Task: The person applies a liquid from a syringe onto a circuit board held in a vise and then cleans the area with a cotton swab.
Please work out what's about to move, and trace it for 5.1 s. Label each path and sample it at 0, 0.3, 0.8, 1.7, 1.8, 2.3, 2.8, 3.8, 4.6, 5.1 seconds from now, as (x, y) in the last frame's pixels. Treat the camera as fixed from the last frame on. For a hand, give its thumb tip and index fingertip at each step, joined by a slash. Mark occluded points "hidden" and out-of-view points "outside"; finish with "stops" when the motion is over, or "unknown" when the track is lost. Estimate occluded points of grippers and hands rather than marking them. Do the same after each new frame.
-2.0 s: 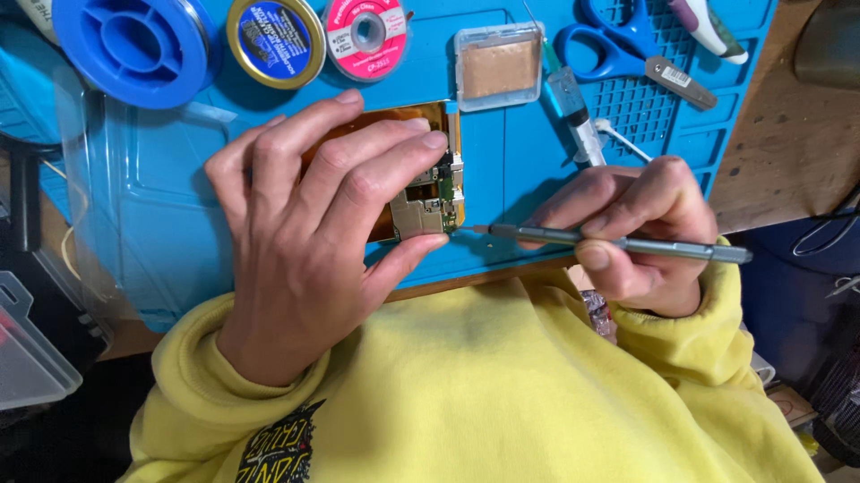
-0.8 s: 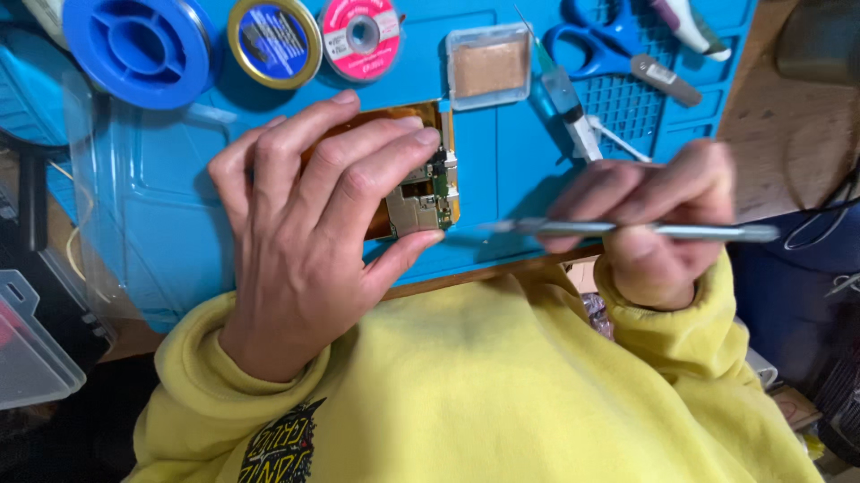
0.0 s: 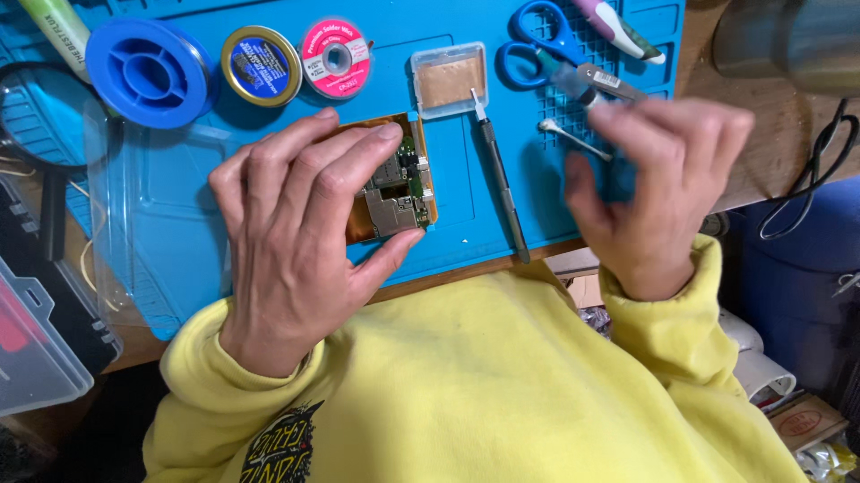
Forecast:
clear syringe with green needle hub: (589, 97) (593, 117) (546, 221) (548, 226) (556, 225) (630, 109) stops
white cotton swab: (575, 140) (575, 140) (575, 140) (575, 140) (575, 140) (575, 140) (565, 137) (469, 224) (448, 221) (449, 222)
right hand: (580, 147)/(602, 109) (581, 115)/(609, 103) (523, 231)/(551, 211) (536, 235)/(555, 218) (545, 233)/(566, 217) (613, 132)/(659, 120) (560, 130)/(611, 129) (465, 217)/(490, 219) (442, 226)/(467, 211) (451, 210)/(468, 222)

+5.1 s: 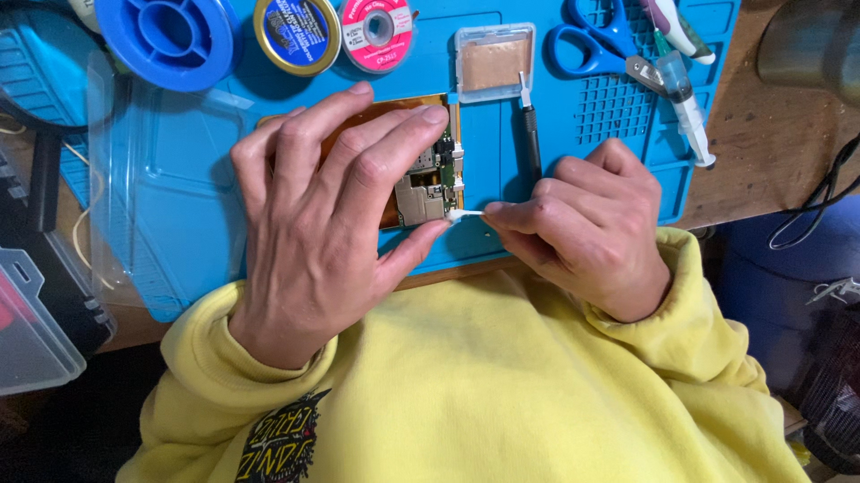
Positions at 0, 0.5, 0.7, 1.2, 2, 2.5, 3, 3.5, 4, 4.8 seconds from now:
silver precision craft knife: (535, 156) (535, 156) (535, 156) (535, 156) (535, 156) (535, 156) (535, 156) (590, 133) (691, 203) (590, 210)
white cotton swab: (485, 213) (488, 209) (488, 208) (531, 190) (545, 186) (559, 154) (560, 109) stops
left hand: (463, 210)/(432, 118) (465, 210)/(437, 117) (465, 210)/(437, 115) (456, 202)/(439, 116) (468, 203)/(438, 118) (464, 188)/(439, 119) (473, 192)/(442, 115) (463, 191)/(440, 111) (460, 187)/(435, 106) (447, 187)/(430, 107)
right hand: (488, 200)/(504, 214) (496, 194)/(509, 212) (491, 191)/(517, 214) (532, 182)/(538, 199) (548, 183)/(553, 178) (567, 152)/(575, 153) (523, 211)/(587, 199) (616, 173)/(608, 132) (674, 203)/(755, 197) (553, 226)/(562, 209)

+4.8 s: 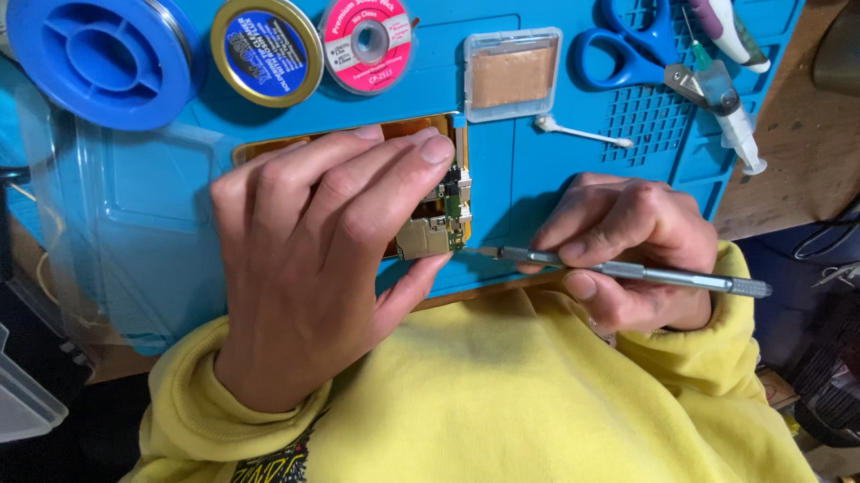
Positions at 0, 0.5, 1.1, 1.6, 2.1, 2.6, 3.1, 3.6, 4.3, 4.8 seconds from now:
silver precision craft knife: (615, 270) (607, 265) (608, 265) (635, 267) (607, 279) (616, 270) (608, 273) (604, 270) stops
left hand: (450, 223)/(432, 154) (445, 222)/(434, 155) (448, 222)/(434, 154) (463, 233)/(442, 153) (462, 229)/(441, 160) (455, 223)/(438, 158) (455, 222)/(438, 159) (448, 227)/(441, 155) (454, 227)/(440, 158) (451, 231)/(445, 164)
right hand: (571, 279)/(581, 258) (562, 275)/(572, 255) (559, 272)/(571, 254) (572, 283)/(600, 249) (542, 288)/(571, 265) (553, 276)/(578, 260) (543, 279)/(571, 262) (546, 282)/(567, 262) (545, 283)/(562, 263) (551, 285)/(556, 265)

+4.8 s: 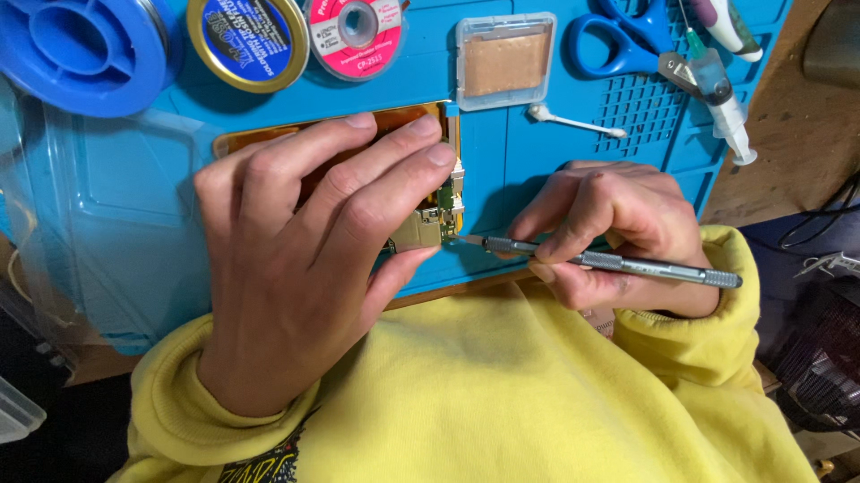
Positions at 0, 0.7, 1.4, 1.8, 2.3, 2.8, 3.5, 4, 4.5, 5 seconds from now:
silver precision craft knife: (597, 260) (617, 269) (585, 273) stops
left hand: (443, 224)/(438, 154) (427, 200)/(434, 217) (415, 234)/(425, 198) (412, 234)/(422, 204) (408, 229)/(421, 207) (416, 230)/(421, 209) (414, 224)/(418, 213) (406, 224)/(418, 212) stops
right hand: (545, 278)/(551, 257) (552, 287)/(567, 260) (514, 279)/(536, 263) (515, 278)/(537, 261) (516, 283)/(534, 262) (512, 281)/(531, 262) (513, 279)/(535, 263) (507, 281)/(533, 264) stops

